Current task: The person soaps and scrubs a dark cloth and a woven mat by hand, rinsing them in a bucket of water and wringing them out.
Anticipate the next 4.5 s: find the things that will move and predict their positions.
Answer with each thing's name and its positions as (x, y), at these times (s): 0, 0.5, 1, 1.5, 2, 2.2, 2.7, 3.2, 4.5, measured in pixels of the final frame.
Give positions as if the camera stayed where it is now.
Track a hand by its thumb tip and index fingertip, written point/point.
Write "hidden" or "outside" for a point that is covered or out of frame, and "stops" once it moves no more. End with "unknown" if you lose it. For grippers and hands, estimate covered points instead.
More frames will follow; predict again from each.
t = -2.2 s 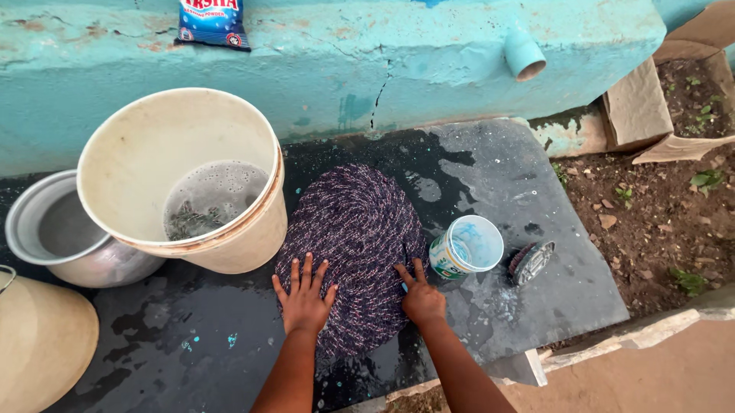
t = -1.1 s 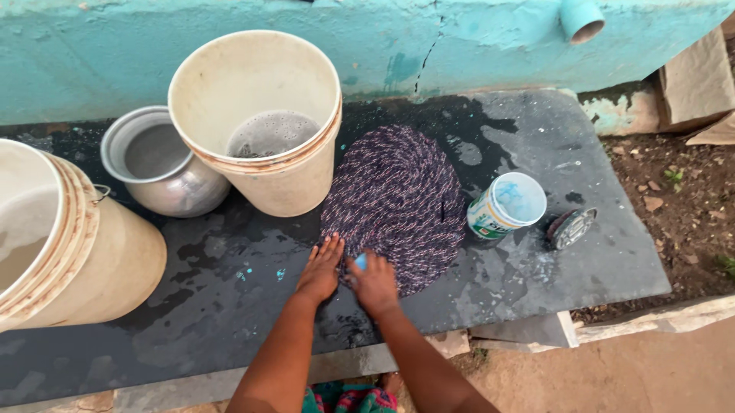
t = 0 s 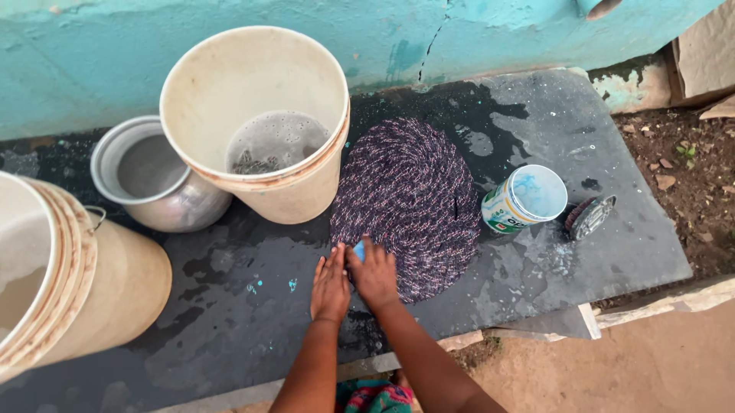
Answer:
dark purple woven mat: (404, 209) (404, 209) (404, 209) (404, 209) (404, 209) (404, 209) (405, 210) (403, 217) (395, 243)
blue soap bar: (359, 250) (358, 246) (357, 218) (374, 186) (409, 239) (439, 245) (436, 245) (428, 265) (386, 246)
left hand: (343, 271)/(340, 244) (343, 267)/(333, 243) (343, 266)/(328, 243) (343, 264)/(330, 241) (341, 264)/(327, 240) (341, 264)/(327, 240) (381, 256)/(366, 235) (370, 278)/(351, 251) (377, 265)/(363, 241)
right hand: (354, 264)/(350, 246) (354, 259)/(346, 246) (350, 231)/(344, 216) (360, 195)/(363, 179) (400, 247)/(397, 234) (428, 254)/(429, 234) (425, 253)/(426, 236) (418, 278)/(417, 258) (385, 253)/(382, 236)

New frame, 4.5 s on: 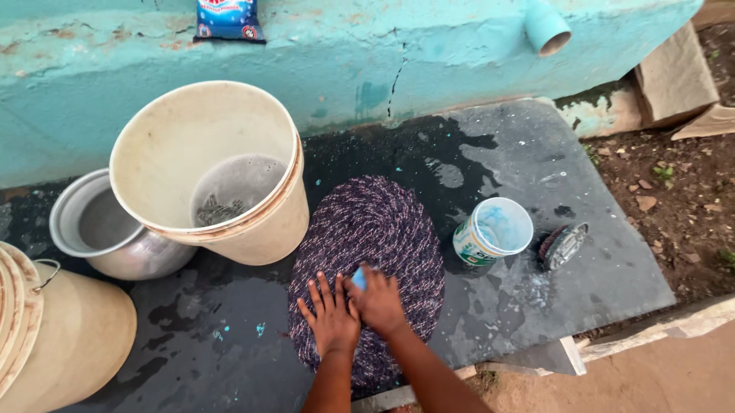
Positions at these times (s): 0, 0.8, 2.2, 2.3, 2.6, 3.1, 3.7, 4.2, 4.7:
blue soap bar: (359, 278) (357, 241) (420, 241) (367, 260) (358, 225) (349, 205) (401, 190) (409, 255) (405, 295)
left hand: (351, 298)/(337, 273) (352, 294)/(336, 270) (351, 298)/(335, 274) (353, 295)/(331, 271) (352, 293)/(322, 274) (352, 291)/(323, 273) (350, 291)/(321, 272) (350, 294)/(322, 276) (340, 294)/(333, 289)
right hand: (359, 285)/(356, 267) (351, 253)/(345, 232) (404, 247)/(409, 241) (366, 270)/(365, 263) (350, 236)/(350, 226) (338, 215)/(338, 203) (389, 200)/(393, 185) (400, 270)/(400, 248) (398, 315)/(390, 290)

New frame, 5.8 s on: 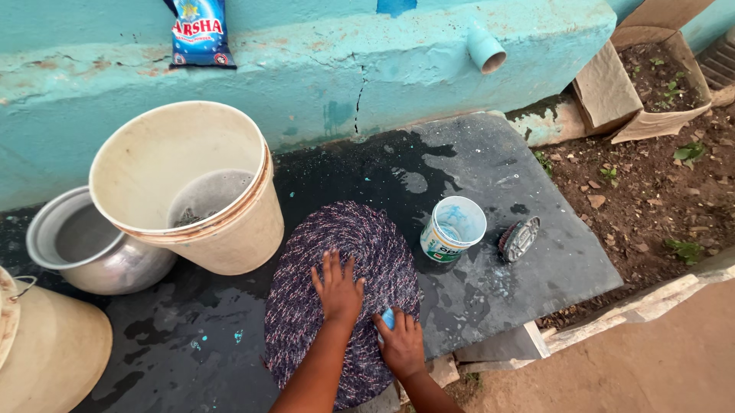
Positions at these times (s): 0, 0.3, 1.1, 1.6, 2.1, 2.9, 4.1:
blue soap bar: (387, 319) (389, 319) (392, 218) (359, 204) (306, 222) (379, 231) (390, 321)
left hand: (361, 279)/(350, 259) (362, 279)/(349, 256) (357, 271)/(336, 247) (359, 270)/(337, 246) (359, 270)/(334, 248) (356, 273)/(335, 249) (306, 295)/(288, 280)
right hand: (382, 337)/(375, 313) (383, 334)/(376, 311) (384, 229)/(382, 215) (360, 214)/(355, 207) (300, 232)/(304, 220) (381, 240)/(381, 218) (397, 325)/(384, 285)

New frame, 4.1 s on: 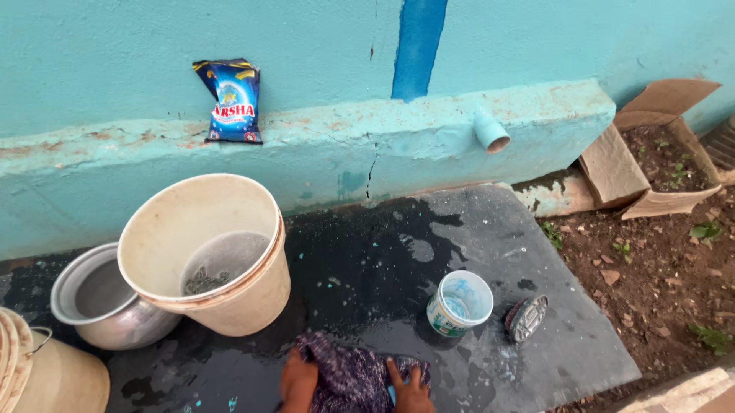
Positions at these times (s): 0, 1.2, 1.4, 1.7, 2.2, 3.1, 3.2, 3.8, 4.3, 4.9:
dark purple woven mat: (356, 376) (391, 259) stops
blue soap bar: (392, 394) (390, 354) (386, 366) (387, 351) (345, 314) (344, 324) (343, 326) (334, 339) (339, 339) (292, 340)
cream plastic bucket: (209, 255) (209, 255) (209, 255) (221, 249) (253, 268) (266, 298) (265, 300) (258, 306) (265, 310) (218, 323)
left hand: (308, 357)/(291, 339) (338, 246)/(342, 233) (286, 229)/(268, 213) (281, 267)/(272, 265) (296, 337)/(299, 333) (324, 400)/(311, 356) (323, 405)/(310, 356) outside/(303, 362) (266, 347)/(253, 293) (250, 352)/(246, 309)
right hand: (399, 398)/(388, 352) (387, 369)/(389, 333) (393, 383)/(383, 348) (374, 363)/(380, 343) (319, 315)/(332, 290) (326, 335)/(352, 298) (325, 337)/(351, 299) (315, 349)/(343, 311) (321, 347)/(342, 315) (280, 347)/(295, 313)

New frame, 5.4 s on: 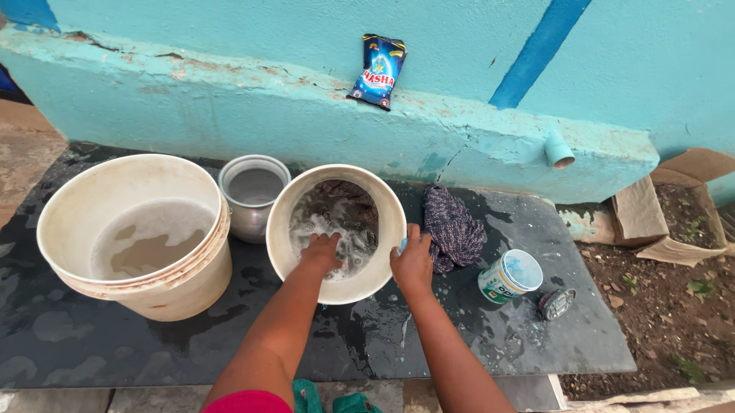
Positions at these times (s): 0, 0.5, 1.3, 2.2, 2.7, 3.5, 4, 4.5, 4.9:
blue soap bar: (403, 245) (403, 239) (406, 253) (408, 255) (405, 260) (411, 242) (401, 221) (410, 223) (416, 214)
cream plastic bucket: (335, 234) (338, 228) (338, 237) (343, 238) (334, 254) (340, 243) (349, 190) (370, 190) (377, 185)
green woven mat with maroon center: (339, 233) (346, 238) (347, 230) (349, 237) (346, 256) (348, 241) (350, 206) (395, 174) (408, 161)
left hand: (343, 267)/(337, 234) (349, 240)/(351, 219) (356, 266)/(341, 224) (351, 223)/(325, 211) (357, 260)/(360, 217) (348, 224)/(343, 208) (334, 195)/(338, 189) (365, 179)/(374, 176) (414, 191)/(415, 192)
right hand: (394, 250)/(409, 227) (396, 244)/(411, 221) (395, 255)/(409, 233) (399, 260)/(414, 238) (397, 266)/(408, 246) (401, 244)/(414, 234) (397, 217)/(411, 203) (400, 198)/(406, 199) (402, 200)/(418, 166)

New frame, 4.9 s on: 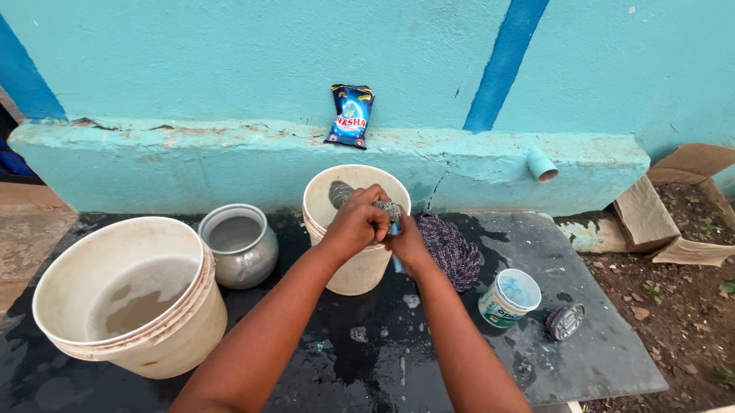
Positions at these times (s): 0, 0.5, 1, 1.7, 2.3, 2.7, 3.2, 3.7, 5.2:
blue soap bar: (396, 250) (428, 226) (508, 199) (531, 221) (534, 247) (465, 390) (461, 409) hidden (448, 313)
green woven mat with maroon center: (365, 203) (390, 198) (446, 191) (476, 235) (485, 227) (422, 312) (423, 314) (420, 308) (425, 280)
left hand: (379, 230)/(379, 231) (367, 216)/(366, 159) (405, 224)/(399, 210) (444, 240)/(444, 218) (431, 216)/(444, 206) (377, 372)/(391, 371) (381, 402)/(391, 389) (414, 345)/(418, 324) (432, 352)/(424, 323)
right hand: (380, 238)/(393, 203) (412, 205)/(427, 180) (497, 174)/(508, 152) (527, 204)/(531, 178) (527, 238)/(535, 222) (464, 377)/(454, 362) (459, 397)/(449, 373) (440, 323)/(431, 287) (443, 327)/(442, 311)

